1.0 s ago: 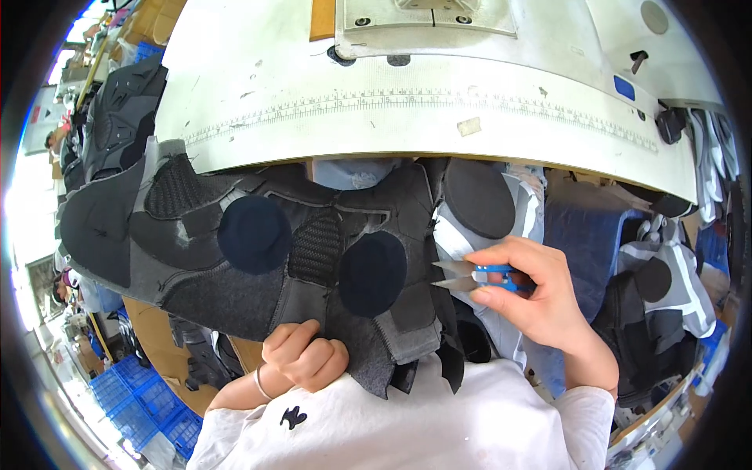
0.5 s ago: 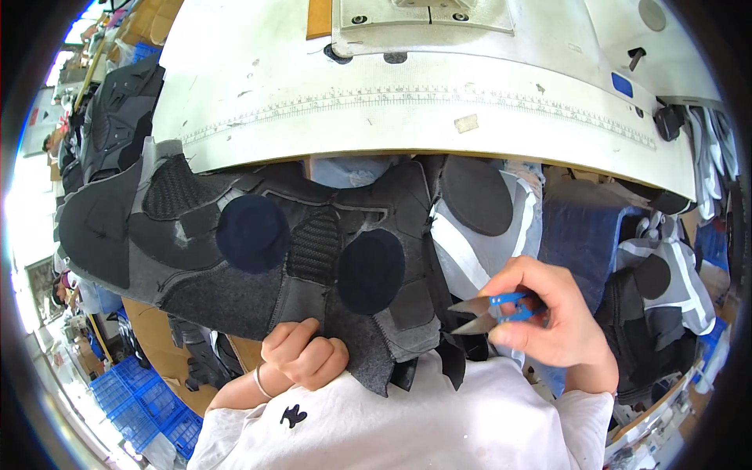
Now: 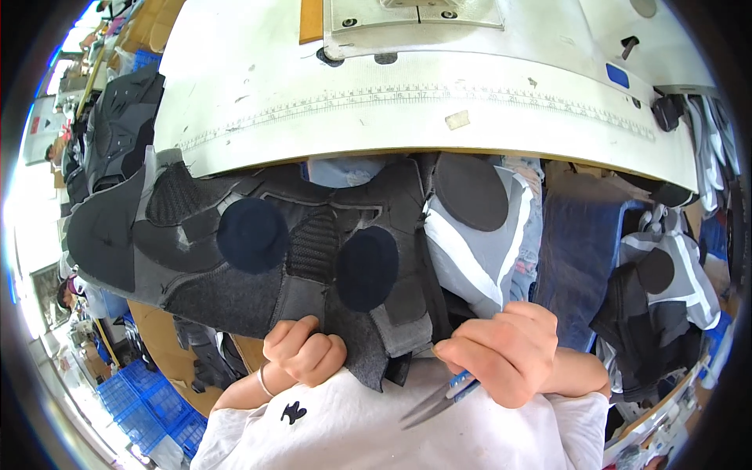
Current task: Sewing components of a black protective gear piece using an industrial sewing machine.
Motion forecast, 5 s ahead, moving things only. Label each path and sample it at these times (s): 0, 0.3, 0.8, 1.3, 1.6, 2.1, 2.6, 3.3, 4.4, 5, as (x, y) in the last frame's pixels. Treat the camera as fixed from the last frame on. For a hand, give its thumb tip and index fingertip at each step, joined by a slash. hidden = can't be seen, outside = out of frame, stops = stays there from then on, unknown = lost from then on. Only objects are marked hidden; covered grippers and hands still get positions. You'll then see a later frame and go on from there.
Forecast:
black padded protective gear piece: (282, 255) (284, 254) (391, 217) (343, 150) (338, 149) (386, 150) (337, 187) (338, 209) (337, 205) (178, 244)
blue-handled thread snips: (450, 392) (448, 398) (573, 139) (562, 107) (569, 95) (550, 105) (570, 142) (553, 182) (579, 188) (551, 28)
left hand: (337, 354)/(333, 338) (337, 354)/(334, 337) (306, 200)/(277, 135) (371, 3)/(346, 4) (388, 22)/(375, 29) (369, 226)/(375, 169) (388, 283)/(386, 258) (382, 312)/(382, 285) (377, 305)/(376, 274) (197, 394)/(146, 353)
right hand: (453, 352)/(448, 335) (457, 356)/(452, 336) (519, 167)/(517, 160) (520, 121)/(519, 124) (506, 105)/(511, 112) (509, 111)/(517, 130) (522, 138)/(534, 163) (503, 176)/(507, 190) (538, 193)/(522, 184) (559, 10)/outside

